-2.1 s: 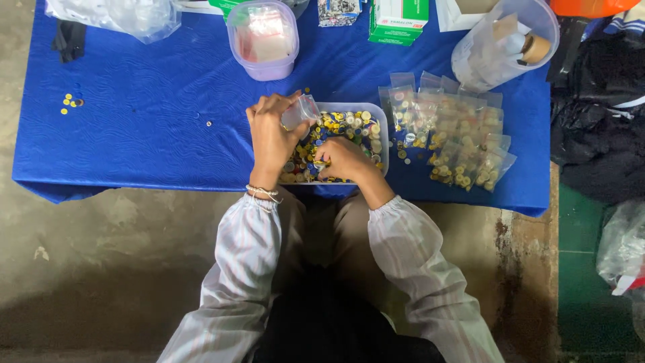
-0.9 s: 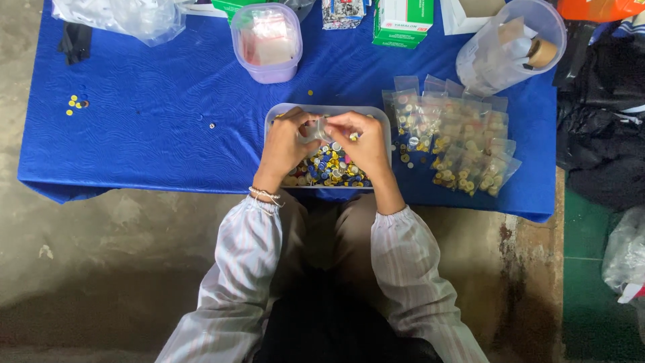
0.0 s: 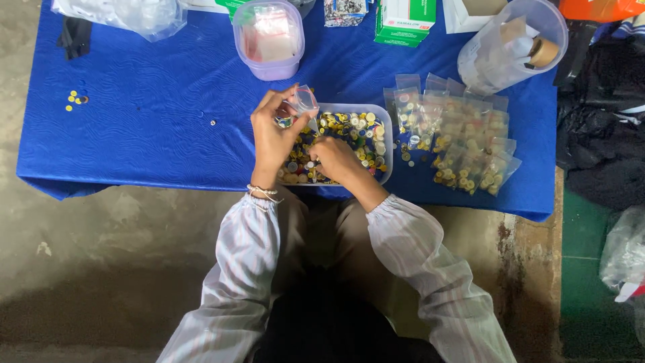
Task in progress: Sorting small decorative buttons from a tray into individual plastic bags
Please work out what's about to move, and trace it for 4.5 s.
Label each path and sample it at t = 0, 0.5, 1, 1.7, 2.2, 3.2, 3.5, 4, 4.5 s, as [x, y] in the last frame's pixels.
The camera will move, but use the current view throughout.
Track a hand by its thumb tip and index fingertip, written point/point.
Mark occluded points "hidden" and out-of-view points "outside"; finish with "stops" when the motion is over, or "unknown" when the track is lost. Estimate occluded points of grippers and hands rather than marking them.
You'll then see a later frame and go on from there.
small clear zip bag: [304, 106] [314, 128] [318, 130] [309, 111] [307, 109] [320, 127] [318, 123] [309, 106] [307, 107]
left hand: [308, 115]/[294, 84] [313, 137]/[316, 113] [323, 144]/[322, 121] [308, 117]/[300, 96] [309, 114]/[299, 93] [326, 137]/[326, 118] [325, 132]/[323, 113] [314, 107]/[305, 91] [308, 102]/[296, 90]
right hand: [316, 167]/[312, 158] [336, 130]/[333, 122] [332, 128]/[324, 118] [332, 148]/[331, 144] [314, 160]/[314, 154] [330, 124]/[327, 115] [332, 122]/[323, 115] [341, 127]/[334, 123] [309, 163]/[313, 166]

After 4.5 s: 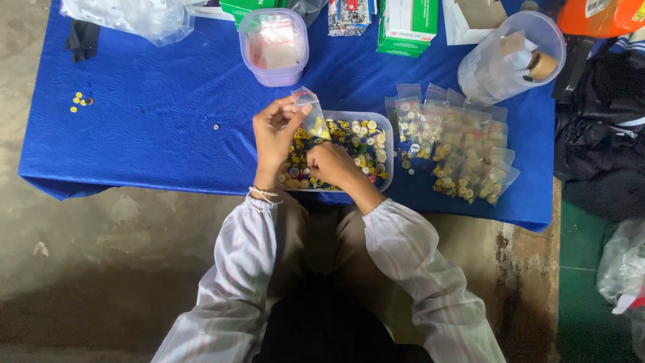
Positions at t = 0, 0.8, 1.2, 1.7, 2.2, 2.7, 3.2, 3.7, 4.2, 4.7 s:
small clear zip bag: [310, 113] [314, 115] [321, 126] [326, 133] [326, 134] [333, 132] [341, 127] [335, 134] [336, 133] [332, 143]
left hand: [311, 108]/[300, 96] [317, 118]/[305, 102] [324, 132]/[317, 116] [330, 140]/[324, 131] [328, 142]/[325, 129] [335, 136]/[331, 128] [332, 136]/[331, 146] [328, 124]/[326, 126] [332, 135]/[338, 138] [330, 132]/[332, 132]
right hand: [311, 168]/[315, 171] [311, 168]/[309, 166] [347, 136]/[344, 127] [336, 135]/[330, 123] [337, 136]/[330, 124] [346, 123]/[341, 116] [355, 117]/[352, 119] [347, 125]/[344, 125] [351, 122]/[346, 122] [340, 133]/[336, 132]

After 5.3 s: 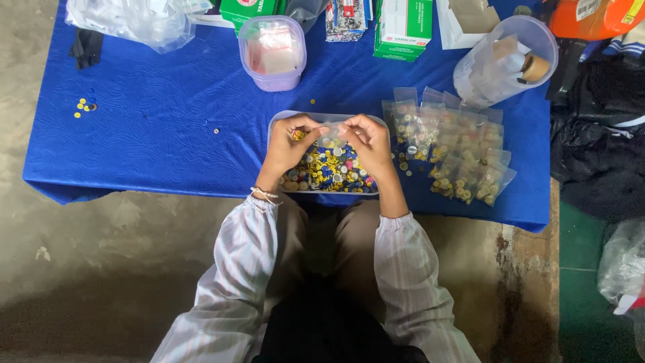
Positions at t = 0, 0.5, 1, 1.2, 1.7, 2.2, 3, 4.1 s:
small clear zip bag: [333, 135] [330, 138] [325, 132] [346, 132] [436, 133] [453, 136] [457, 149] [457, 149]
left hand: [327, 128]/[327, 129] [326, 133]/[327, 133] [312, 124]/[319, 122] [324, 127]/[325, 107] [303, 110]/[308, 100] [296, 68]/[292, 67] [264, 47]/[259, 43] [330, 110]/[326, 104]
right hand: [342, 129]/[340, 128] [335, 134]/[335, 130] [335, 143]/[330, 135] [356, 139]/[352, 136] [434, 149]/[439, 140] [442, 149]/[446, 145] [455, 161]/[456, 163] [347, 124]/[346, 118]

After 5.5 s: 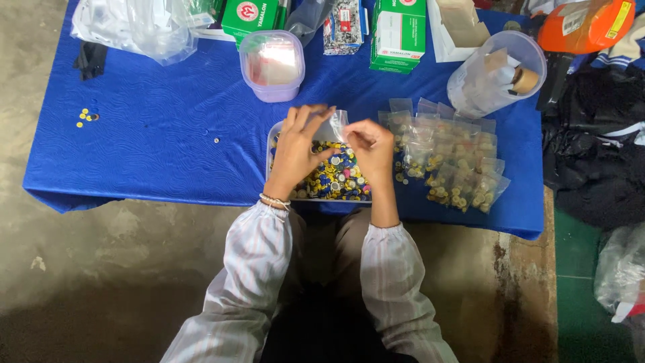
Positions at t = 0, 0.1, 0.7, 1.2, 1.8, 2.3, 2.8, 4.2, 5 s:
small clear zip bag: [338, 125] [336, 127] [302, 118] [292, 115] [302, 130] [325, 150] [325, 145] [297, 116] [317, 144]
left hand: [337, 148]/[334, 114] [338, 143]/[339, 114] [311, 122]/[301, 111] [309, 126]/[290, 103] [311, 145]/[305, 121] [321, 158]/[326, 140] [325, 158]/[325, 136] [310, 123]/[293, 108] [316, 157]/[317, 135]
right hand: [349, 135]/[343, 130] [348, 137]/[339, 130] [338, 133]/[334, 128] [289, 179]/[292, 174] [318, 164]/[320, 156] [332, 157]/[331, 147] [335, 141]/[338, 130] [317, 189]/[328, 176] [342, 142]/[342, 134]

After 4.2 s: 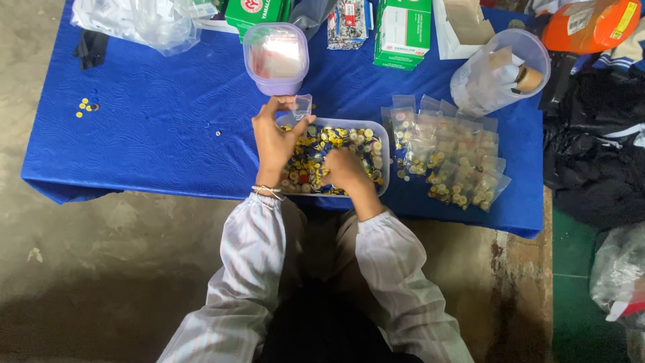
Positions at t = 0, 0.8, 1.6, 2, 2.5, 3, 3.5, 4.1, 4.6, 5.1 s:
small clear zip bag: [299, 109] [319, 139] [322, 141] [320, 130] [313, 130] [316, 120] [300, 118] [323, 136] stops
left hand: [313, 117]/[296, 101] [318, 152]/[319, 129] [328, 154]/[327, 129] [328, 140]/[320, 122] [325, 123]/[305, 113] [330, 125]/[319, 101] [315, 122]/[309, 97] [327, 149]/[325, 128] [329, 147]/[327, 129] [326, 139]/[322, 124]
right hand: [318, 184]/[329, 171] [344, 137]/[344, 129] [333, 141]/[332, 130] [345, 131]/[343, 121] [322, 149]/[322, 138] [322, 146]/[320, 137] [308, 171]/[313, 174] [337, 129]/[337, 120] [340, 134]/[333, 122] [338, 128]/[339, 120]

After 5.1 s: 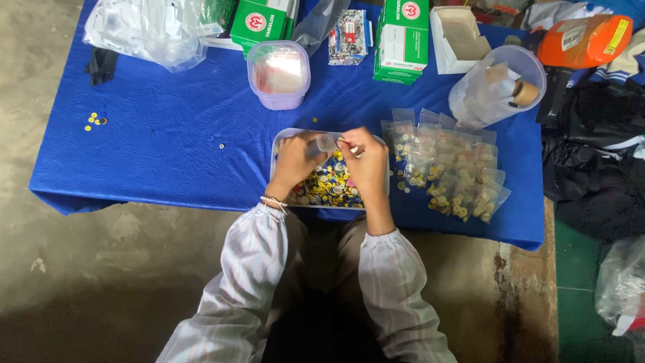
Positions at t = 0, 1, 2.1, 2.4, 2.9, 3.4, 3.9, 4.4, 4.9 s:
small clear zip bag: [324, 145] [334, 147] [332, 149] [328, 146] [408, 150] [432, 176] [434, 171] stops
left hand: [328, 153]/[325, 138] [330, 141]/[333, 137] [322, 138]/[328, 138] [315, 132]/[320, 126] [294, 121]/[301, 110] [283, 69]/[286, 59] [268, 75]/[271, 78] [277, 72]/[275, 71] [296, 87]/[305, 86]
right hand: [340, 143]/[341, 135] [340, 143]/[342, 140] [342, 147]/[338, 149] [331, 162]/[330, 159] [408, 166]/[409, 161] [429, 192]/[431, 191] [439, 192]/[442, 191] [452, 195]/[455, 194] [430, 163]/[428, 161]

